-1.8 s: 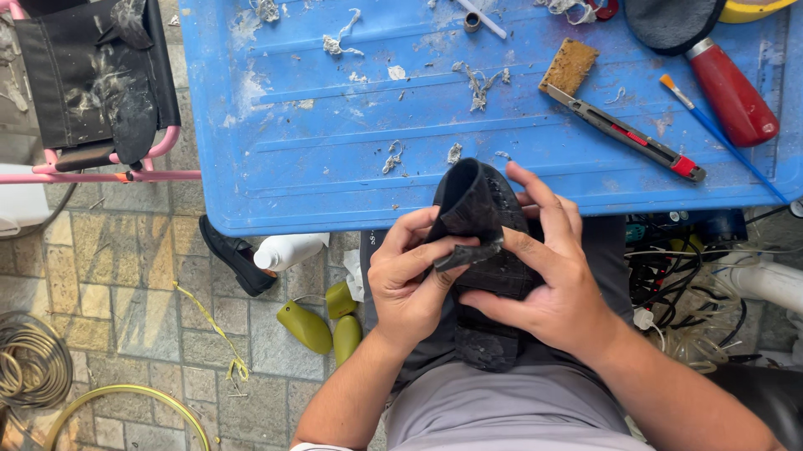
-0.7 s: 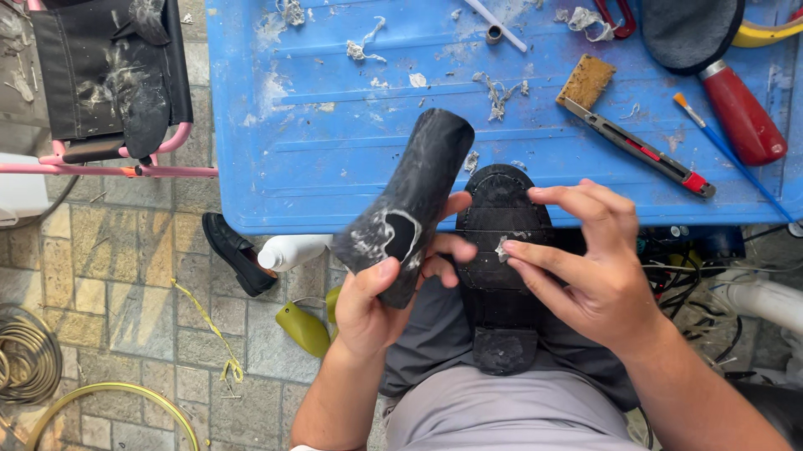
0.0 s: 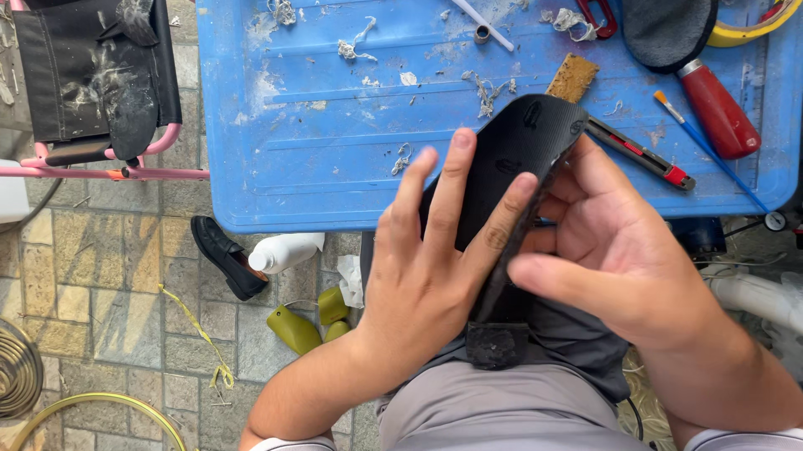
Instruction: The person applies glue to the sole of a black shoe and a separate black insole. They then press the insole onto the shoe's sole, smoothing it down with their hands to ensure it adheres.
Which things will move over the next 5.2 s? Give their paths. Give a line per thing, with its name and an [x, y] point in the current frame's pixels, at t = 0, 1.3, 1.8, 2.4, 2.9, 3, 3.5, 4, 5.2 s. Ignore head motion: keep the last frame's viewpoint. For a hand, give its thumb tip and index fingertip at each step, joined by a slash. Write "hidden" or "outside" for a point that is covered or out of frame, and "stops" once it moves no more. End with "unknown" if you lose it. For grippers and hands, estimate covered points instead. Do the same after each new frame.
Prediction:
black rubber sole piece: [502, 188] [513, 227] [525, 231] [519, 220] [524, 220] [528, 225] [525, 226] [486, 223] [503, 227]
left hand: [484, 237]/[519, 176] [469, 284]/[462, 238] [474, 299]/[465, 242] [468, 287]/[458, 229] [459, 282]/[460, 230] [460, 284]/[463, 234] [463, 288]/[461, 236] [481, 279]/[461, 213] [497, 282]/[488, 210]
right hand: [540, 268]/[528, 118] [551, 226]/[598, 176] [538, 237]/[574, 166] [524, 224]/[561, 148] [530, 233]/[586, 172] [534, 238]/[592, 177] [528, 238]/[580, 177] [510, 268]/[531, 194] [539, 283]/[553, 213]

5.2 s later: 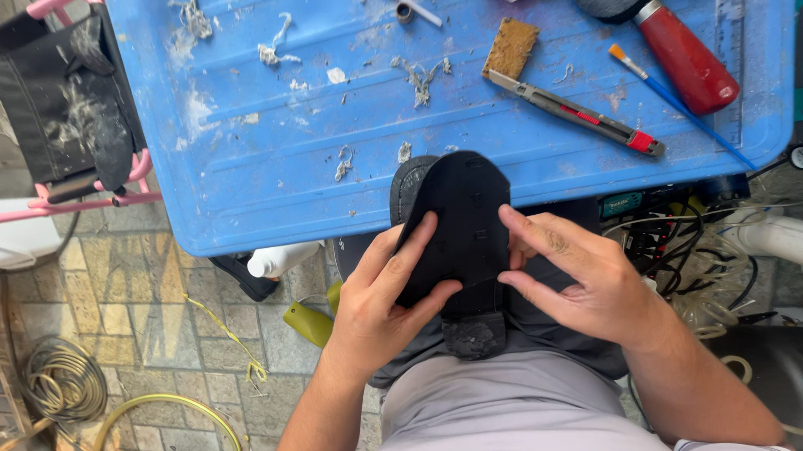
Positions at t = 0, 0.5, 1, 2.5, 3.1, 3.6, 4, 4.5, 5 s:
black leather loafer: [469, 303] [469, 303] [469, 303] [469, 303] [460, 255] [333, 184] [310, 168] [294, 157] [292, 178]
black rubber sole piece: [457, 228] [441, 235] [445, 233] [528, 201] [565, 183] [547, 170] [512, 196] [445, 135] [305, 142]
left hand: [459, 286]/[432, 216] [467, 303]/[414, 208] [471, 298]/[421, 208] [407, 297]/[394, 290] [458, 311]/[421, 243] [304, 260]/[261, 169] [279, 176]/[290, 92] [255, 167]/[234, 118] [247, 180]/[199, 153]
right hand: [508, 280]/[505, 209] [517, 299]/[491, 200] [520, 290]/[491, 196] [481, 248]/[544, 160] [579, 258]/[558, 168] [529, 202]/[539, 166] [491, 228]/[586, 97] [481, 142]/[509, 121] [385, 150]/[390, 129]

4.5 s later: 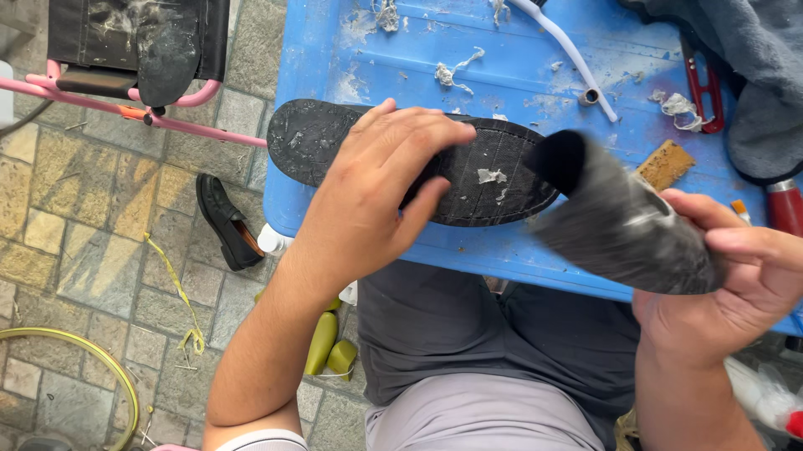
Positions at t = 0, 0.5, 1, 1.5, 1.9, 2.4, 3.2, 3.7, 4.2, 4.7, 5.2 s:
black leather loafer: [433, 169] [412, 185] stops
black rubber sole piece: [621, 219] [528, 188] [558, 234] [533, 270] [503, 247] [508, 235] [508, 241] [519, 247] [511, 243] [510, 241] [504, 239]
left hand: [440, 182]/[461, 134] [450, 199]/[417, 156] [445, 230]/[450, 153] [445, 218]/[414, 207] [469, 232]/[439, 210] [462, 220]/[431, 214] [458, 210]/[446, 180] [454, 220]/[444, 185] [450, 219]/[437, 183] stops
right hand: [662, 242]/[708, 239] [590, 221]/[616, 209] [612, 206]/[608, 185] [571, 233]/[556, 215] [529, 222]/[533, 213] [539, 225]/[539, 202] [531, 246]/[562, 205] [571, 256]/[592, 224] [570, 250]/[580, 230] [572, 250]/[588, 229] [554, 257]/[570, 223]

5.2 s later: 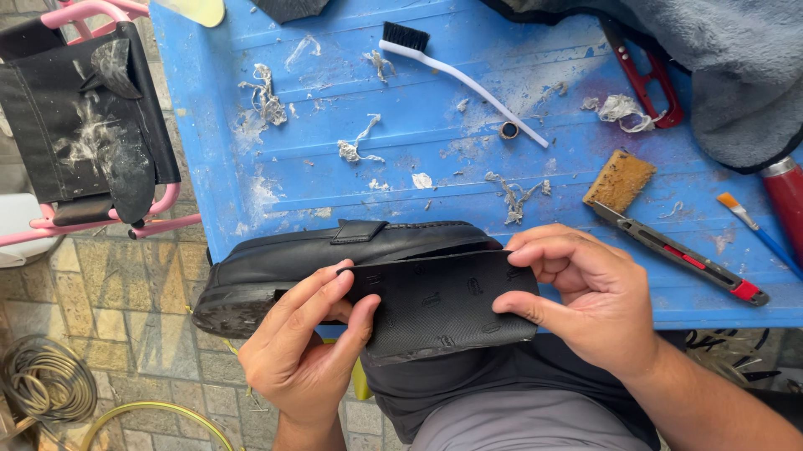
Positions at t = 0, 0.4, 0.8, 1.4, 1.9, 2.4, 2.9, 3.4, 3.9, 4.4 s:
black leather loafer: [349, 256] [349, 256] [349, 256] [349, 256] [349, 256] [328, 261] [338, 246] stops
black rubber sole piece: [439, 304] [434, 301] [436, 300] [452, 285] [415, 338] [441, 228] [465, 296] [434, 320] [442, 304] [438, 319]
left hand: [372, 295]/[341, 272] [368, 292]/[338, 270] [366, 292]/[338, 268] [373, 291]/[335, 259] [339, 351]/[301, 330] [265, 293]/[267, 281] [329, 330]/[309, 317] [348, 354]/[338, 344] [356, 331]/[350, 335] [362, 356]/[329, 331]
right hand: [507, 300]/[516, 258] [496, 295]/[512, 252] [497, 292]/[511, 251] [513, 278]/[535, 244] [423, 325]/[412, 301] [428, 242]/[424, 223] [443, 306]/[433, 276] [452, 314]/[441, 291] [458, 290]/[450, 296] [452, 297]/[476, 326]

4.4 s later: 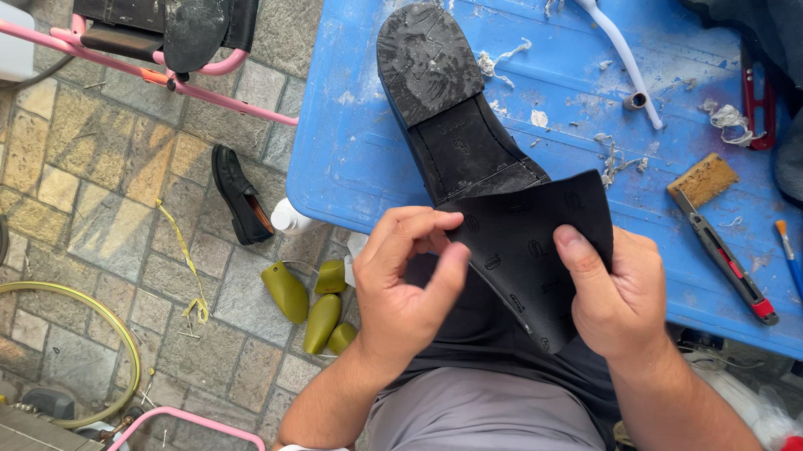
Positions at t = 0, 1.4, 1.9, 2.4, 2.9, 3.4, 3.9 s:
black leather loafer: [464, 150] [464, 150] [464, 150] [454, 151] [500, 147] [455, 166] [617, 150]
black rubber sole piece: [533, 253] [533, 240] [534, 246] [628, 203] [638, 169] stops
left hand: [467, 254]/[451, 216] [508, 311]/[455, 204] [494, 298]/[460, 216] [468, 223]/[405, 149] [466, 171]/[474, 95] [413, 187]/[481, 117] [623, 232]/[685, 201]
right hand: [567, 231]/[570, 268] [572, 220]/[564, 248] [569, 226]/[559, 251] [641, 210]/[675, 167] [710, 320]/[733, 272] [647, 321]/[665, 322] [698, 297]/[693, 309]

